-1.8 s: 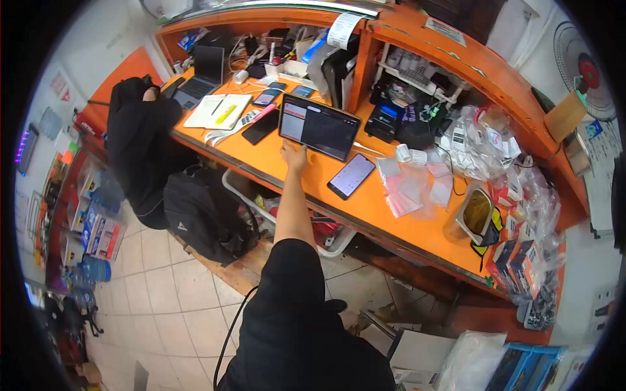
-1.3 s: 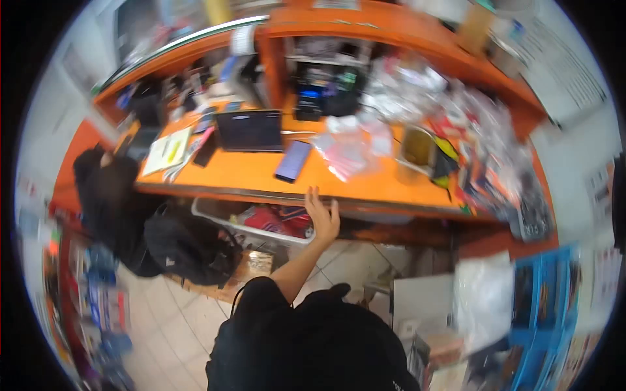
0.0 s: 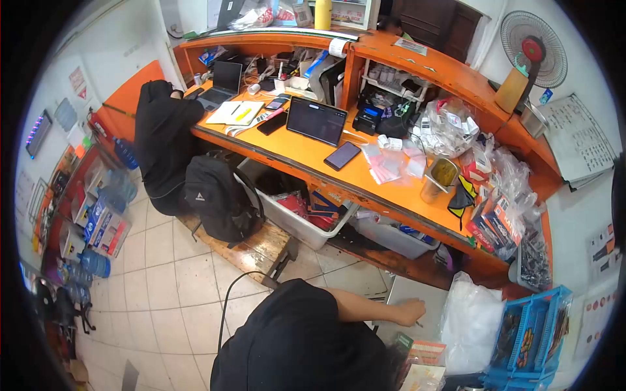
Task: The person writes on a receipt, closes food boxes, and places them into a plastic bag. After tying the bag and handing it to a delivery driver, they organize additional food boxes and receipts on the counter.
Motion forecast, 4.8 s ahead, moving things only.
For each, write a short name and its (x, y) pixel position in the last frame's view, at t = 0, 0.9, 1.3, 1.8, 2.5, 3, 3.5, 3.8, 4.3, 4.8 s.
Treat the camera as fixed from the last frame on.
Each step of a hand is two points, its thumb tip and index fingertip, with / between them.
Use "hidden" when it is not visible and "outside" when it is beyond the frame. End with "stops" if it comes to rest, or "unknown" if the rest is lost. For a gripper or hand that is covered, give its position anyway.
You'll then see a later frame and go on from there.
long white printed receipt: hidden hidden (440, 324) (424, 326) (436, 338) (438, 368) (448, 386) (417, 373) (416, 374) (421, 379)

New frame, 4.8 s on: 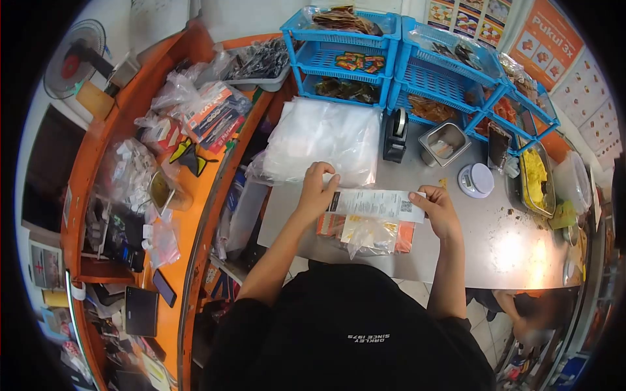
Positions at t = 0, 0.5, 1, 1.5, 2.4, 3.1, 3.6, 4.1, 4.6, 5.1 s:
clear bag of orange food boxes with a cream packet: (367, 232) (367, 232) (367, 232) (367, 232) (352, 222) (288, 235) (242, 243) (155, 256) (148, 234) (139, 236)
long white printed receipt: (376, 204) (374, 215) (368, 215) (360, 213) (349, 201) (149, 229) stops
left hand: (339, 176)/(335, 174) (395, 229)/(397, 223) (388, 236)/(400, 222) (395, 239)/(408, 222) (393, 243)/(402, 229) unknown
right hand: (408, 193)/(414, 204) (410, 151)/(408, 153) (394, 150)/(395, 156) (429, 190)/(426, 209) (407, 221)/(411, 223) unknown

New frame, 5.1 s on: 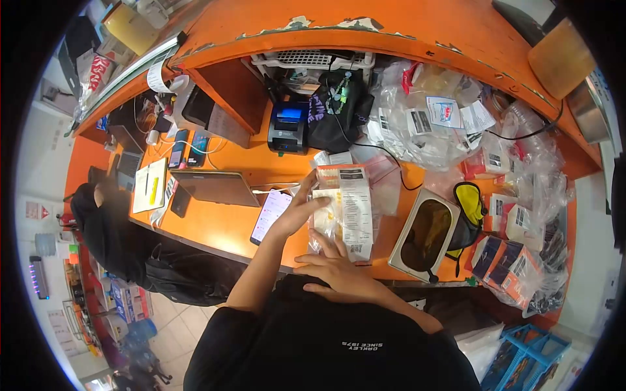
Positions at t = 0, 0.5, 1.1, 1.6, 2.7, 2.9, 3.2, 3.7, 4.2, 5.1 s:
small white receipt slip: hidden hidden hidden (347, 205) (420, 94) (468, 113) (468, 113) hidden hidden hidden
clear bag of orange and dark blue food boxes: (509, 268) (509, 268) (509, 268) (509, 268) (509, 268) (509, 268) (507, 272) (506, 265) (508, 271) (460, 276)
left hand: (329, 197)/(318, 168) (312, 158)/(313, 154) (332, 156)/(324, 152) (355, 228)/(349, 172) (303, 236)/(304, 218) (307, 236)/(310, 221) (328, 223)/(329, 210) (364, 232)/(365, 217) stops
right hand: (306, 287)/(297, 269) (313, 269)/(312, 261) (358, 294)/(361, 284) (354, 244)/(360, 212) (420, 92)/(422, 91) (457, 137)/(466, 121) (526, 267)/(534, 262) (524, 282)/(530, 280) (533, 294)/(535, 292) (469, 273)/(472, 273)

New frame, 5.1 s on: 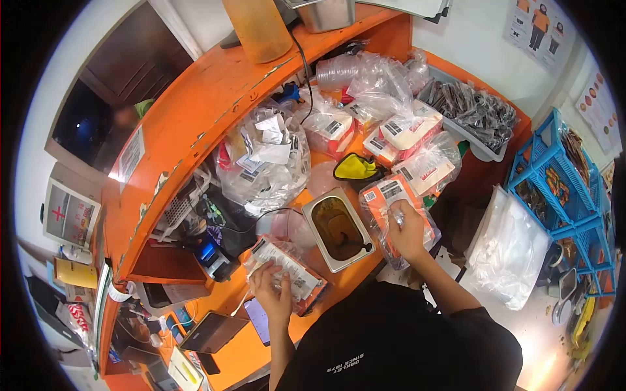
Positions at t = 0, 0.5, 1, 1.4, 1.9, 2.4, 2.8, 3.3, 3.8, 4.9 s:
clear bag of orange food boxes with a cream packet: (286, 274) (286, 274) (286, 274) (286, 274) (286, 274) (286, 274) (286, 274) (286, 274) (272, 283) (87, 202)
clear bag of orange and dark blue food boxes: (397, 217) (393, 213) (389, 210) (388, 204) (388, 212) stops
left hand: (286, 272)/(280, 267) (280, 270)/(274, 265) (149, 169)/(146, 169) (156, 164)/(163, 176) (333, 264)/(373, 262) (341, 273)/(367, 275) (335, 299)/(342, 287) (235, 294)/(215, 281) (267, 286)/(257, 270) (121, 188)/(77, 200)
right hand: (391, 210)/(394, 207) (382, 198)/(385, 194) (377, 195)/(380, 191) (366, 222)/(371, 205) (289, 335)/(285, 329) (290, 352)/(285, 345) (283, 360)/(278, 356) (269, 286)/(259, 284) (319, 250)/(316, 247) (337, 238)/(337, 237)

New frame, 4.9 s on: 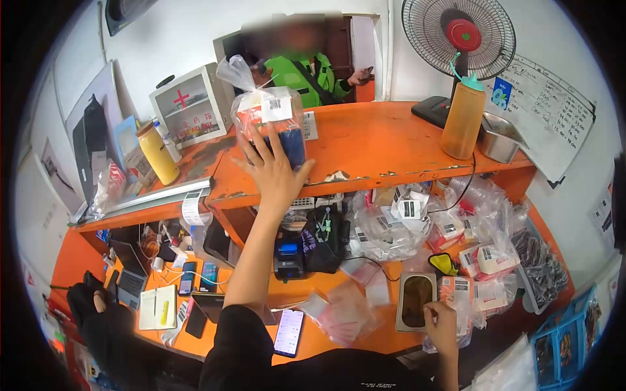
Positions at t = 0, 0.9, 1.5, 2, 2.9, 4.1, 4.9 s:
clear bag of orange food boxes with a cream packet: (269, 127) (283, 86) (283, 86) hidden hidden hidden hidden
left hand: (307, 150)/(261, 115) (282, 108)/(271, 110) (319, 140)/(300, 141) (308, 137)/(300, 141) (308, 137)/(299, 139) (302, 136)/(296, 137) (302, 135)/(293, 137)
right hand: (428, 306)/(428, 305) (485, 302)/(484, 299) (486, 298)/(498, 290) stops

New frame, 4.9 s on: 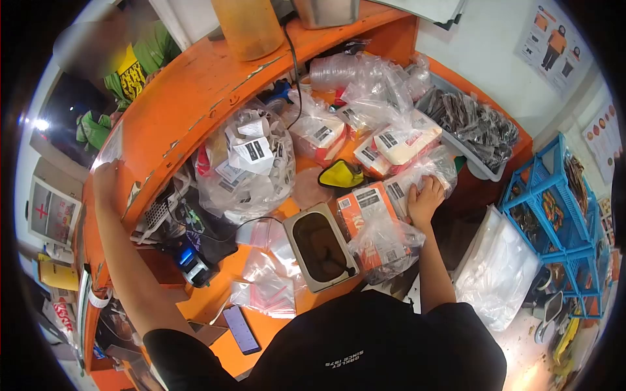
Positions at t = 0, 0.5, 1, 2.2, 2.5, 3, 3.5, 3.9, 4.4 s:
bagged pink and white food box with a green tub: (421, 182) (421, 182) (421, 182) (431, 190) (423, 184) (427, 181) (428, 169) (193, 159) (121, 130)
left hand: (116, 158)/(114, 165) (112, 157)/(111, 165) (111, 157)/(111, 168) (318, 242)/(305, 247) (372, 231)/(362, 212) (430, 179)/(420, 154) (421, 153)/(414, 146) (147, 167)/(139, 153) (96, 120)/(94, 132)
right hand: (415, 184)/(424, 175) (418, 186)/(426, 176) (418, 185)/(426, 176) (445, 155)/(445, 151) (445, 149)/(444, 146) (444, 148)/(444, 141) (455, 151)/(443, 147) (417, 135)/(420, 129) (418, 138)/(422, 133)

